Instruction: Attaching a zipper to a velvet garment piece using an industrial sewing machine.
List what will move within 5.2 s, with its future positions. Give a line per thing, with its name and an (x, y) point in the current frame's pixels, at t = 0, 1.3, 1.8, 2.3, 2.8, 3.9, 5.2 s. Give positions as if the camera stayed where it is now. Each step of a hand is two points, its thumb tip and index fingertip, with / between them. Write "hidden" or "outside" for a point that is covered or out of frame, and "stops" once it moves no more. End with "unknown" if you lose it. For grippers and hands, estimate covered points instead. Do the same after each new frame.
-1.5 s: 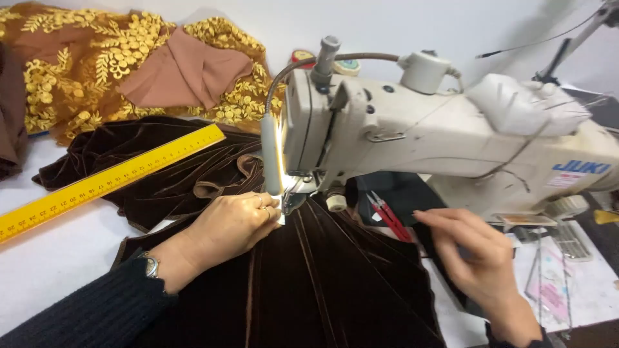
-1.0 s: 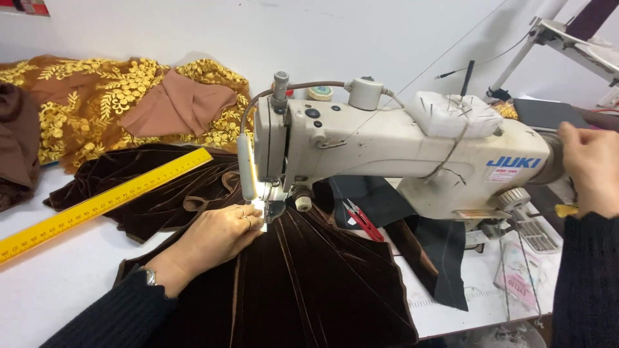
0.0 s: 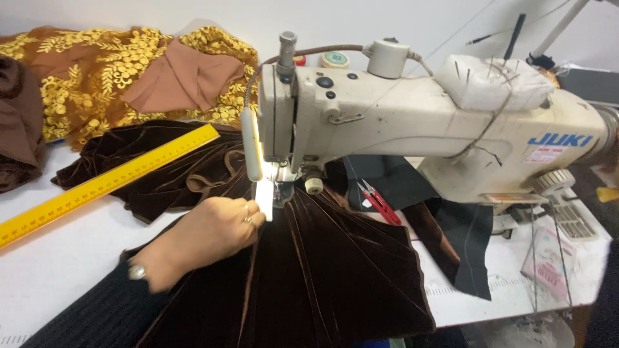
brown velvet garment: (285, 256) (257, 276) (261, 275) (256, 274) (256, 274) (217, 279) (201, 260)
gray fabric facing piece: hidden (267, 221) (265, 218) (262, 213) (263, 218) (242, 186) (242, 186)
red thread snips: (379, 203) (377, 184) (316, 229) (281, 238) (283, 242) (274, 278) (272, 251)
white paper strip: (264, 199) (447, 229) stops
left hand: (259, 224)/(250, 231) outside (286, 233)/(277, 230) (274, 224)/(275, 230) (274, 222)/(276, 228) outside/(281, 257) (151, 249)/(184, 245)

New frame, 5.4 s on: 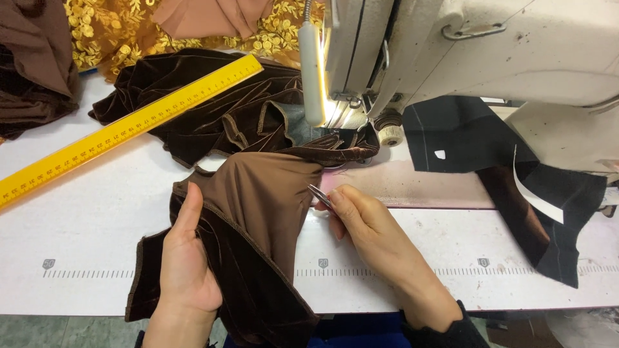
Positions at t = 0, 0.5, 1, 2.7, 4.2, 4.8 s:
brown velvet garment: (247, 203) (247, 203) (285, 226) (299, 224) (214, 192) (219, 205)
gray fabric facing piece: (293, 124) (293, 124) (293, 124) (293, 124) (303, 198) (304, 201)
red thread snips: (324, 200) (321, 194) (453, 192) hidden hidden (487, 202)
left hand: (198, 191)/(230, 191) (204, 193)/(231, 196) (332, 325)/(338, 318) unknown
right hand: (335, 189)/(327, 213) (332, 188)/(327, 199) (432, 188)/(438, 180) (410, 121)/(409, 125) (365, 202)/(377, 210) (352, 185)/(368, 189)

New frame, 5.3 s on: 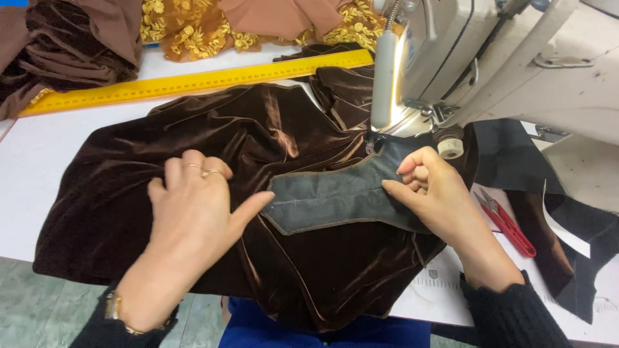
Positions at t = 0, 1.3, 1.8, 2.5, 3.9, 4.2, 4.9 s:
brown velvet garment: (256, 193) (244, 192) (245, 178) (251, 177) (203, 181) (211, 181) (241, 173)
gray fabric facing piece: (343, 196) (348, 185) (341, 175) (354, 186) (362, 185) (375, 190) (363, 190)
left hand: (270, 197)/(220, 179) (116, 91)/(118, 80) (316, 230)/(324, 172) (336, 243)/(349, 185) (338, 257)/(348, 196) (340, 260)/(348, 201) (346, 252)/(352, 194)
right hand: (386, 185)/(401, 178) (428, 189)/(421, 162) (359, 217)/(343, 176) (411, 171)/(392, 159) unknown

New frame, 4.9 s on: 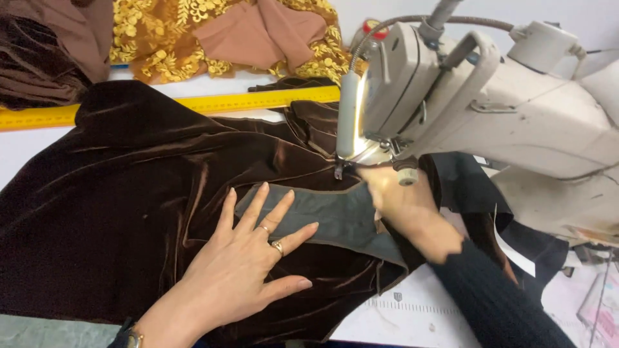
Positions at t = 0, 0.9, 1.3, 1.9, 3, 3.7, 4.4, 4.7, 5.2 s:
brown velvet garment: (203, 203) (217, 220) (228, 215) (227, 201) (230, 194) (232, 196) (227, 196) stops
gray fabric facing piece: (329, 217) (324, 218) (335, 219) (316, 221) (316, 223) (313, 225) (314, 223) (314, 222) (320, 224)
left hand: (309, 284)/(316, 224) (292, 248)/(296, 190) (333, 263)/(356, 219) (315, 268)/(357, 237) (311, 266)/(352, 251) (308, 269)/(351, 255) (305, 270)/(356, 247) (305, 271)/(356, 246) (301, 230)/(318, 179)
right hand: (375, 173)/(361, 171) (403, 217)/(390, 203) (396, 231)/(409, 242) (394, 211)/(379, 205) (395, 195)/(404, 199) (403, 190)/(409, 199) (410, 194)/(400, 178) (389, 228)/(361, 226) (389, 229)/(366, 236)

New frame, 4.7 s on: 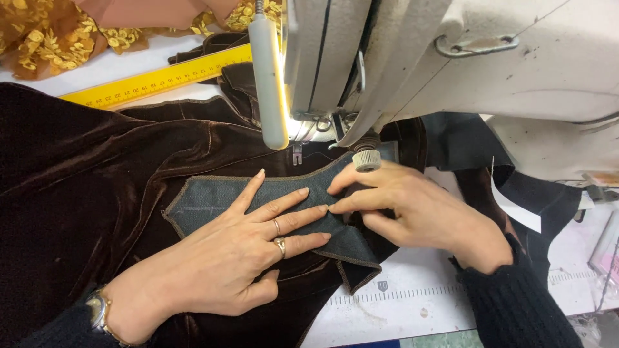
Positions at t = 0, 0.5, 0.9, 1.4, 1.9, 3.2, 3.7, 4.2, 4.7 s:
brown velvet garment: (155, 213) (157, 212) (151, 220) (157, 225) (149, 236) (162, 231) (169, 235) stops
gray fabric facing piece: (285, 208) (294, 207) (289, 210) (273, 211) (278, 202) (295, 207) (290, 205) (288, 203) (281, 209)
left hand: (272, 277)/(329, 239) (267, 223)/(274, 162) (252, 201)/(264, 146) (37, 219)/(8, 211) (97, 156)/(72, 125) (255, 220)/(254, 180) (210, 191)/(210, 163) (215, 193)/(220, 163) (207, 199)/(220, 166)
right hand: (366, 209)/(332, 212) (368, 208)/(342, 221) (363, 204)/(332, 209) (355, 220)/(329, 238) (357, 215)/(333, 235) (394, 170)/(365, 185) (384, 182)/(358, 194) (371, 166)/(362, 154) (376, 179)/(380, 179)

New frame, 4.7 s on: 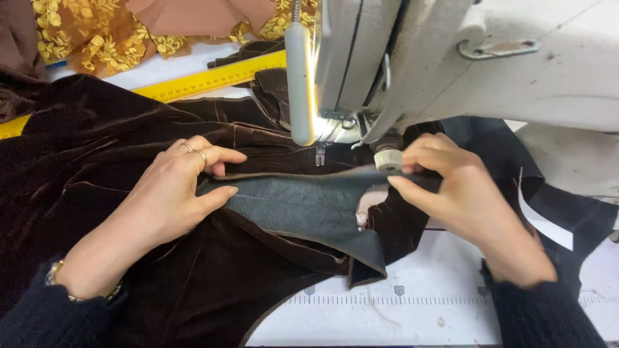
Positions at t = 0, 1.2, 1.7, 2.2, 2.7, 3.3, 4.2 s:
gray fabric facing piece: (300, 205) (293, 224) (302, 205) stops
left hand: (233, 191)/(246, 162) (226, 194)/(243, 175) (224, 188)/(236, 153) (225, 183)/(237, 162) stops
right hand: (393, 182)/(397, 182) (387, 229)/(395, 233) (412, 172)/(408, 158) (390, 188)/(365, 192) (384, 201)/(351, 199) (390, 182)/(407, 173) (393, 193)/(369, 210)

